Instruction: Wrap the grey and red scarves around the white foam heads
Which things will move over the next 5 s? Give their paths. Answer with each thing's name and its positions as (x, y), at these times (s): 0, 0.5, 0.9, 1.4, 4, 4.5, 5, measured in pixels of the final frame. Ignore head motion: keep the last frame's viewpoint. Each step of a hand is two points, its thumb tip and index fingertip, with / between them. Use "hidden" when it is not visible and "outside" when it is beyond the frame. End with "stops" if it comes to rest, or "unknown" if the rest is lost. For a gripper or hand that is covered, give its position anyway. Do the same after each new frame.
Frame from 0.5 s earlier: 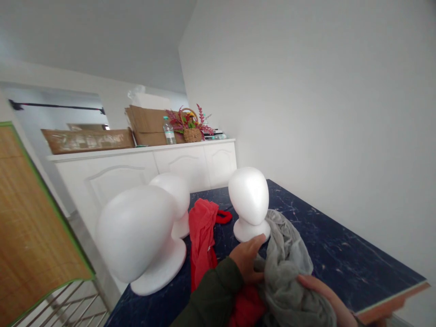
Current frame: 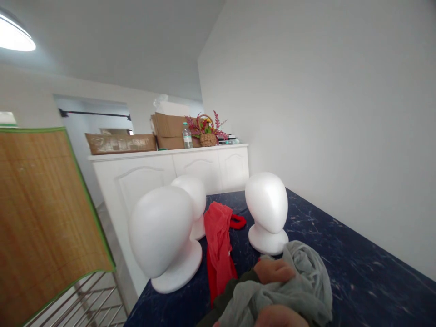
grey scarf: (290, 289) (239, 261) (245, 262) (249, 268) (259, 273) (258, 274) hidden
left hand: (286, 276)/(287, 270) (221, 220)/(217, 214) (227, 230)/(227, 221) (222, 233)/(223, 224) unknown

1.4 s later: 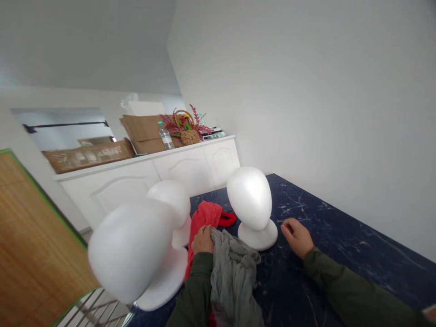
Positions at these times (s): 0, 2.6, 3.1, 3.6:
grey scarf: (233, 272) (237, 283) (237, 284) hidden
right hand: (283, 227)/(283, 228) (245, 288)/(239, 269) (245, 288)/(239, 270) unknown

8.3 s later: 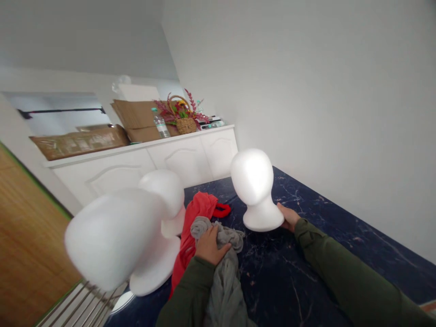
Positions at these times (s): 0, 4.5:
white foam head: (254, 184) (258, 194)
grey scarf: (225, 272) (267, 218)
left hand: (226, 245)/(217, 228) (224, 277)/(227, 252)
right hand: (276, 204)/(269, 210) (263, 209)/(251, 207)

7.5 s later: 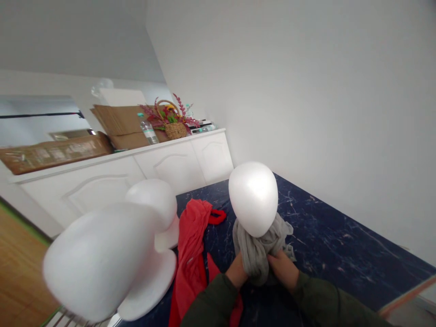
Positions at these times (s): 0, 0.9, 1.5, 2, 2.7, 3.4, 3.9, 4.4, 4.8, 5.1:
white foam head: (253, 202) (253, 202) (253, 202) (252, 203) (237, 190) (264, 162) stops
grey scarf: (259, 249) (255, 259) (251, 251) (260, 252) (253, 236) (261, 209) (260, 208) (262, 205) (274, 199) (279, 201)
coral red scarf: (191, 254) (191, 254) (191, 254) (191, 254) (191, 254) (191, 254) (191, 254) (191, 254) (201, 257) (201, 261)
right hand: (261, 253)/(254, 244) (261, 255)/(268, 263) (290, 236)/(294, 243) (282, 233)/(282, 224) (267, 211)/(257, 217) (273, 183)/(266, 186) (275, 188)/(278, 186) (255, 245)/(251, 238) (289, 205)/(292, 199) (268, 218)/(268, 208)

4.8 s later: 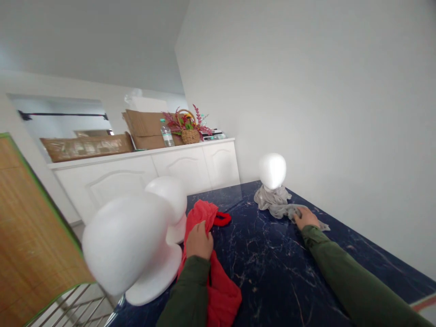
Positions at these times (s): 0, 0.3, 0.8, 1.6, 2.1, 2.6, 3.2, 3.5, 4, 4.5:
coral red scarf: (206, 254) (204, 260) (235, 252) (244, 262) (249, 260) (249, 261) (242, 265) (240, 269) (244, 281) (247, 273)
left hand: (209, 233)/(206, 223) (193, 238)/(191, 240) (261, 270)/(263, 258) (234, 236)/(236, 233) (236, 236)/(231, 229) (239, 239)/(237, 229) (224, 230)/(227, 222) (232, 237)/(229, 222) (248, 248)/(245, 227) (240, 244)/(242, 224)
right hand: (294, 213)/(296, 208) (273, 222)/(273, 214) (247, 244)/(238, 250) (254, 249)/(255, 252) (269, 214)/(260, 217) (266, 217)/(262, 218) (252, 259)/(249, 260) (245, 284)/(239, 285) (249, 263)/(245, 257) unknown

